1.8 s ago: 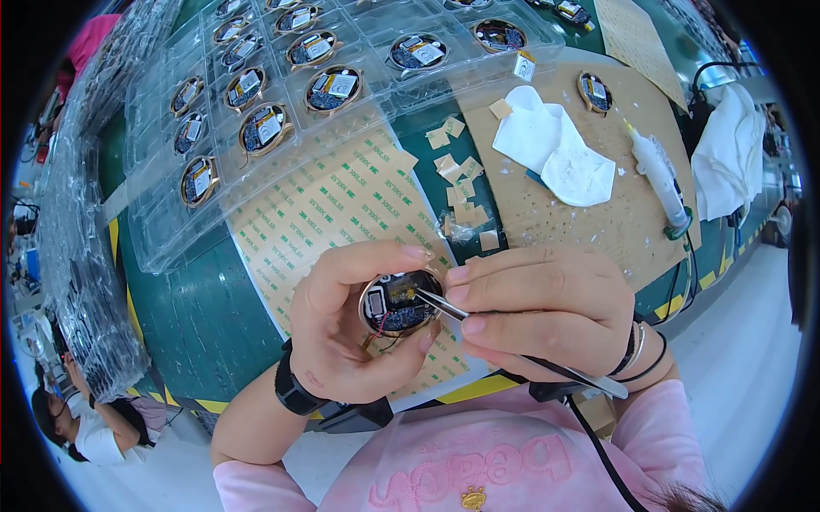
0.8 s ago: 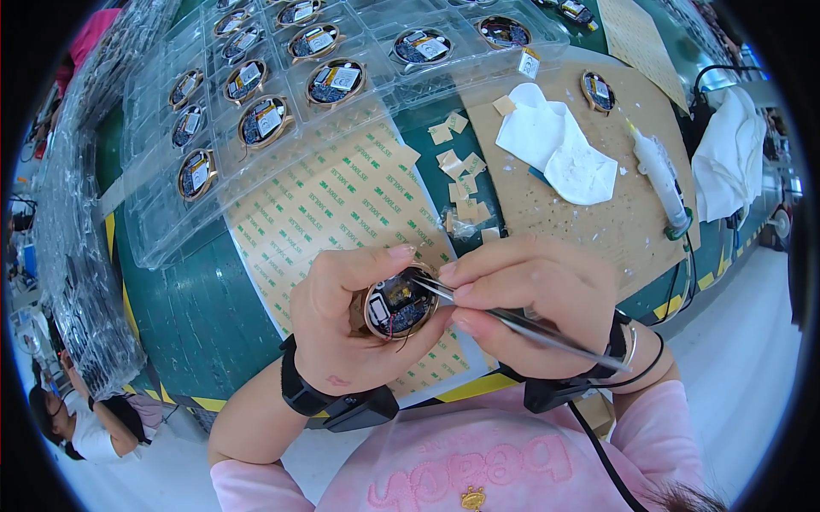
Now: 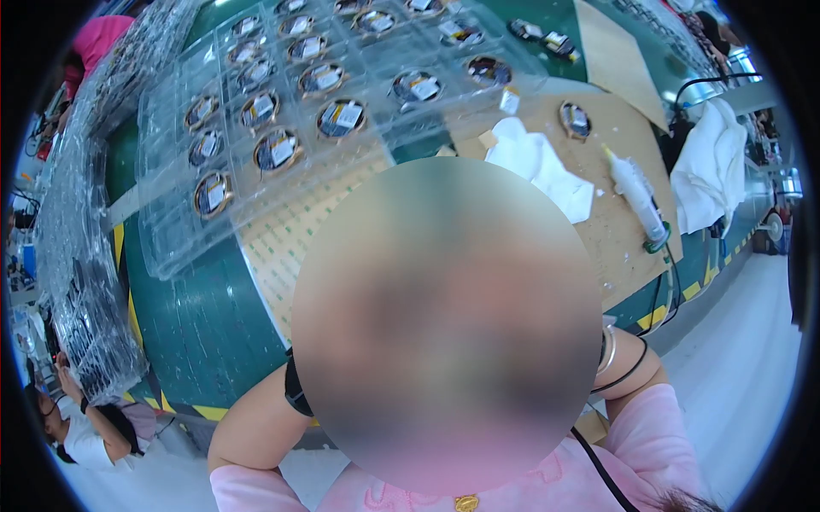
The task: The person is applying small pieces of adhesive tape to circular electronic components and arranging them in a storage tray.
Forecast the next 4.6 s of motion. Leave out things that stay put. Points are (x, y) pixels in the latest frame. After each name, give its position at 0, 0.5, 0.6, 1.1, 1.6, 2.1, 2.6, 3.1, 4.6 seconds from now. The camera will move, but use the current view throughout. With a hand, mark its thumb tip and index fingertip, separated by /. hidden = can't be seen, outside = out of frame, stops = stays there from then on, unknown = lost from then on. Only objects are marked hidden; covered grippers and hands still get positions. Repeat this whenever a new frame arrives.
round rose-gold watch case with circuit board: (368, 304) (357, 296) (356, 298) (384, 299) (380, 296) (381, 302) (379, 293) stops
metal tweezers: (486, 298) (484, 281) (478, 274) (494, 294) (489, 313) (490, 277) (495, 307) (488, 311) (507, 319)
left hand: (428, 332)/(385, 276) (390, 310)/(346, 262) (388, 309)/(343, 261) (421, 315)/(382, 266) (418, 303)/(377, 264) (416, 308)/(376, 268) (414, 302)/(378, 261) (421, 300)/(379, 257) (420, 309)/(381, 259)
right hand: (449, 320)/(451, 305) (421, 298)/(422, 288) (421, 294)/(418, 286) (442, 300)/(440, 295) (432, 304)/(436, 293) (439, 290)/(435, 287) (441, 304)/(440, 296) (432, 304)/(436, 282) (453, 325)/(449, 316)

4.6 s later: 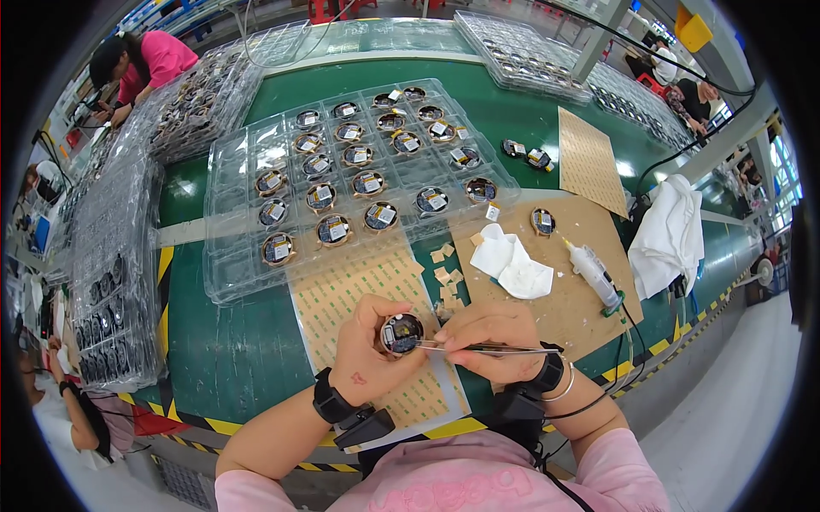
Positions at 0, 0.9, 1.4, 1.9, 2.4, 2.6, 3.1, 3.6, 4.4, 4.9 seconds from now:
round rose-gold watch case with circuit board: (401, 334) (406, 340) (411, 344) (413, 348) (414, 346) (416, 344) (415, 340) (417, 344) (425, 358) (424, 357)
metal tweezers: (489, 348) (459, 365) (455, 367) (475, 365) (479, 365) (475, 363) (472, 373) (466, 371) (482, 375) (487, 372)
left hand: (429, 349)/(405, 310) (427, 346)/(408, 313) (433, 349)/(415, 317) (438, 357)/(423, 321) (438, 355)/(423, 318) (438, 357)/(424, 319) (434, 357)/(425, 315) (433, 360)/(430, 319) (433, 380)/(445, 339) (432, 380)/(452, 327)
right hand: (453, 353)/(451, 344) (428, 344)/(420, 327) (427, 342)/(425, 332) (434, 350)/(432, 343) (438, 346)/(436, 338) (438, 339)/(436, 329) (441, 347)/(426, 331) (438, 347)/(428, 336) (453, 361)/(440, 355) (446, 352)/(445, 341)

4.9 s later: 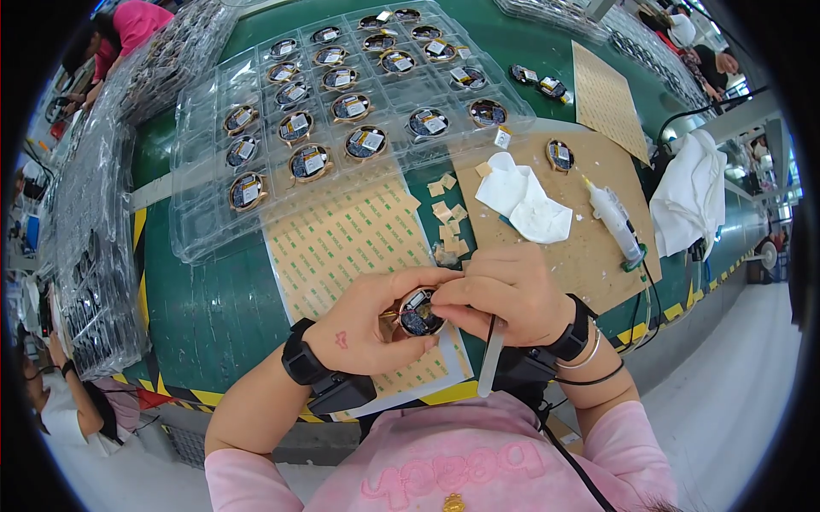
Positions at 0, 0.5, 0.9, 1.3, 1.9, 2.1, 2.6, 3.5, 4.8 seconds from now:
round rose-gold watch case with circuit board: (420, 314) (422, 310) (410, 297) (409, 296) (404, 298) stops
metal tweezers: (496, 334) (511, 326) (533, 302) (510, 323) (499, 341) (497, 341) (501, 337) (497, 346) (479, 349)
left hand: (429, 340)/(454, 276) (425, 338)/(443, 278) (426, 326)/(426, 262) (422, 326)/(434, 265) (418, 336)/(431, 267) (416, 338)/(430, 267) (416, 333)/(437, 266) (418, 332)/(438, 271) (422, 329)/(423, 270)
right hand: (446, 307)/(445, 294) (445, 313)/(454, 299) (487, 326)/(504, 299) (461, 327)/(463, 305) (454, 333)/(454, 325) (452, 335)/(453, 327) (455, 339)/(459, 323) (455, 339)/(461, 330) (441, 339)/(445, 324)

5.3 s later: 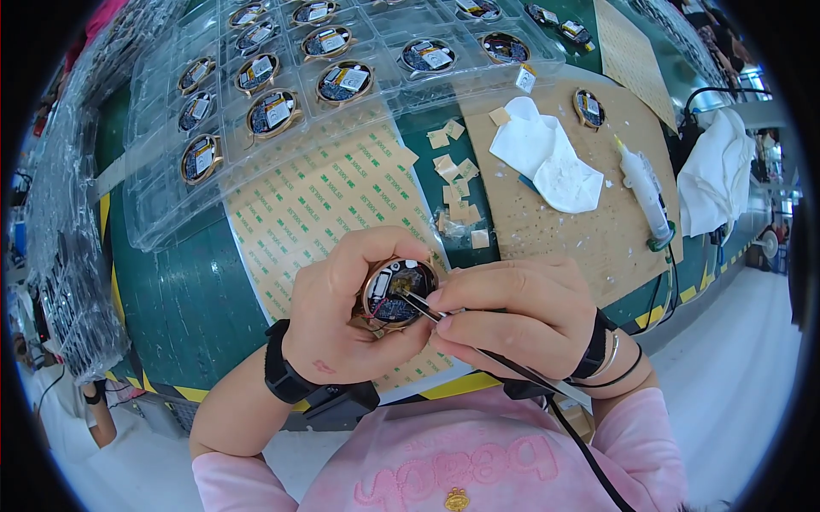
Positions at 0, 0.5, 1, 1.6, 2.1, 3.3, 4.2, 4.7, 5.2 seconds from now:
metal tweezers: (495, 355) (493, 353) (489, 356) (497, 353) (481, 358) (489, 353) (483, 362) (565, 318) (495, 325)
right hand: (446, 337)/(450, 325) (446, 335)/(447, 321) (444, 331)/(439, 320) (443, 335)/(452, 322) (440, 331)/(435, 322) (437, 329)/(445, 319) (434, 330)/(436, 326) (465, 290)/(462, 278) (429, 293)/(427, 285)

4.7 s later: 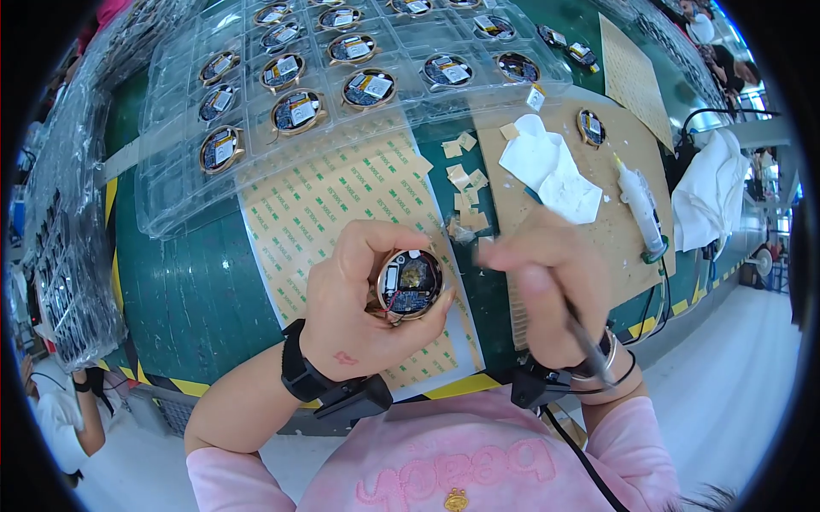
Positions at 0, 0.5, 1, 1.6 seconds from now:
round rose-gold watch case with circuit board: (410, 283) (419, 288) (424, 294) (429, 293)
metal tweezers: (568, 315) (500, 324) (487, 339) (484, 338)
left hand: (442, 300)/(413, 241) (443, 301)/(434, 251) (446, 309)/(446, 261) (445, 311)/(447, 261)
right hand: (476, 289)/(475, 276) (439, 293)/(439, 284) (447, 291)/(452, 292) (455, 289)/(460, 291)

